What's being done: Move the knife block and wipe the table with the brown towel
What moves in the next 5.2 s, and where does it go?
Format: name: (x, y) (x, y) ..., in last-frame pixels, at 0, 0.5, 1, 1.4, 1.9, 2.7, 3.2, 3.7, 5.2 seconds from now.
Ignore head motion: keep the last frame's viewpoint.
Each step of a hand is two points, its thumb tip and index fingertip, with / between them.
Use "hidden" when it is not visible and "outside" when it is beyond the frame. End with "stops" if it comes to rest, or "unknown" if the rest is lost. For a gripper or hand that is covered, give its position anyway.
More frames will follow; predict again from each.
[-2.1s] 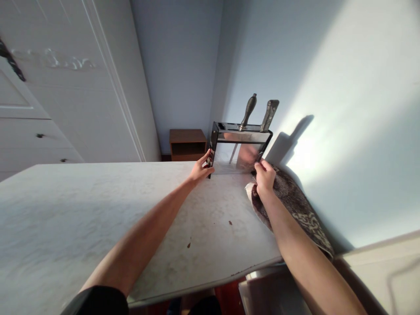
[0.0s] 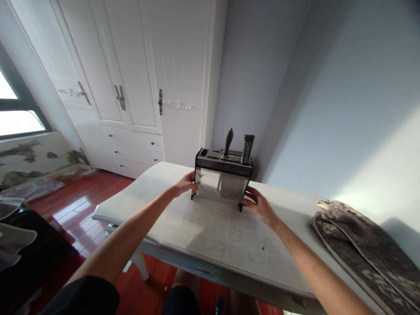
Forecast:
black and steel knife block with two knives: (222, 178) (179, 169) (164, 163) (165, 164) (160, 159) stops
brown patterned towel: (366, 252) (366, 252) (366, 252) (366, 252) (366, 252) (358, 248) (343, 251) (260, 215) (272, 219)
left hand: (195, 190)/(203, 176) (153, 182)/(164, 172) (144, 177)/(152, 169) (145, 178)/(149, 171) (124, 164)/(120, 165) (228, 179)/(231, 177) (246, 208)/(252, 208) (245, 210)/(250, 205) (235, 196)/(234, 195)
right hand: (243, 199)/(243, 188) (195, 193)/(197, 178) (179, 188)/(182, 171) (184, 191)/(187, 179) (220, 200)/(221, 191) (335, 228)/(358, 220) (316, 221)/(324, 221) (253, 200)/(250, 197) (313, 211)/(313, 211)

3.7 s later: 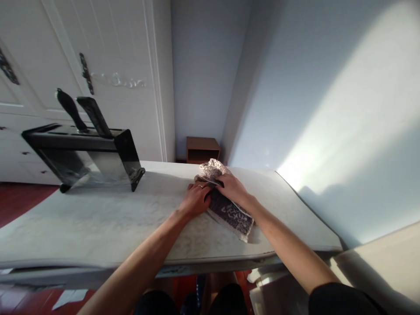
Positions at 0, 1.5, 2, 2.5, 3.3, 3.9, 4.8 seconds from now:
brown patterned towel: (223, 199) (233, 201) (234, 209) (230, 209) (234, 208) (226, 205) (225, 204)
left hand: (210, 197)/(214, 192) (199, 185)/(198, 184) (209, 191)/(204, 198) (204, 183)/(200, 184) unknown
right hand: (217, 186)/(214, 183) (265, 185)/(266, 184) (261, 189)/(262, 192) (253, 195)/(249, 189) (260, 196)/(260, 195) (253, 194)/(254, 189) (254, 190)/(256, 188)

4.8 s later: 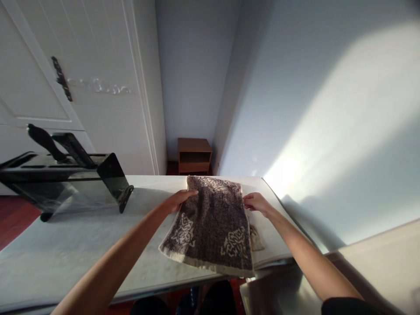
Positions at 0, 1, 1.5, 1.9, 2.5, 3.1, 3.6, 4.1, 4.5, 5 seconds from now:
brown patterned towel: (213, 223) (219, 224) (218, 213) (216, 218) (212, 217) (212, 216) (212, 216) (209, 211) stops
left hand: (200, 193)/(200, 197) (194, 211)/(192, 210) (181, 208)/(183, 207) (188, 220)/(187, 219) (177, 224)/(171, 230) (185, 201)/(181, 205) (191, 182)/(186, 186) (183, 180)/(182, 182) (183, 185)/(178, 190) (180, 225)/(167, 240)
right hand: (242, 202)/(243, 200) (242, 205)/(245, 205) (247, 196)/(248, 197) (245, 207)/(244, 208) (246, 215)/(249, 213) (239, 196)/(238, 196) (232, 182)/(233, 183) (226, 180)/(229, 180) (233, 193)/(236, 194) (239, 221)/(246, 222)

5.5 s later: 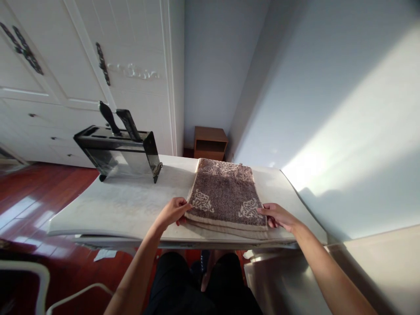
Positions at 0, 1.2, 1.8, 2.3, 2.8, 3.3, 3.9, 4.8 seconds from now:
brown patterned towel: (226, 195) (226, 200) (224, 200) (221, 198) (223, 187) (225, 187) (220, 187) (218, 187)
left hand: (192, 206)/(186, 210) (197, 232)/(200, 209) (199, 250)/(202, 221) (193, 213)/(192, 214) (200, 163)/(199, 164) (212, 171)/(208, 167) (216, 177)/(209, 169) (186, 170)/(192, 171)
right hand: (256, 211)/(260, 214) (262, 224)/(262, 220) (247, 242)/(231, 219) (255, 220)/(252, 220) (242, 170)/(244, 174) (238, 171)/(237, 169) (226, 181)/(226, 172) (215, 183)/(214, 174)

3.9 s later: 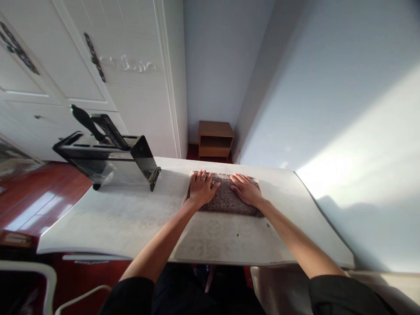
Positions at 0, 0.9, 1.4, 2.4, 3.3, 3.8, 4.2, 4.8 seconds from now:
brown patterned towel: (224, 194) (222, 196) (226, 199) (229, 208) (243, 198) (248, 201) stops
left hand: (219, 184)/(212, 174) (186, 177)/(192, 176) (178, 178)/(187, 180) unknown
right hand: (232, 187)/(231, 177) (218, 191)/(218, 180) (185, 216)/(186, 197) (255, 198)/(250, 197) (266, 188)/(262, 192) (265, 185)/(267, 177) (240, 195)/(235, 186) (262, 228)/(253, 210)

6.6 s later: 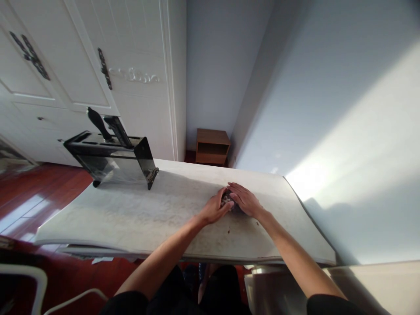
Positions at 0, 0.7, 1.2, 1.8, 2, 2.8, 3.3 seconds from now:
brown patterned towel: (231, 201) (230, 205) (236, 208) (241, 213) (236, 209) (194, 196) (169, 188)
left hand: (232, 204)/(229, 189) (182, 198)/(186, 193) (157, 205)/(167, 209) (157, 207)/(166, 212) (159, 206)/(167, 212) (171, 217)/(175, 202) (164, 210)/(161, 197)
right hand: (230, 194)/(225, 187) (228, 200)/(227, 186) (247, 221)/(242, 197) (223, 220)/(227, 199) (218, 213)/(223, 195) unknown

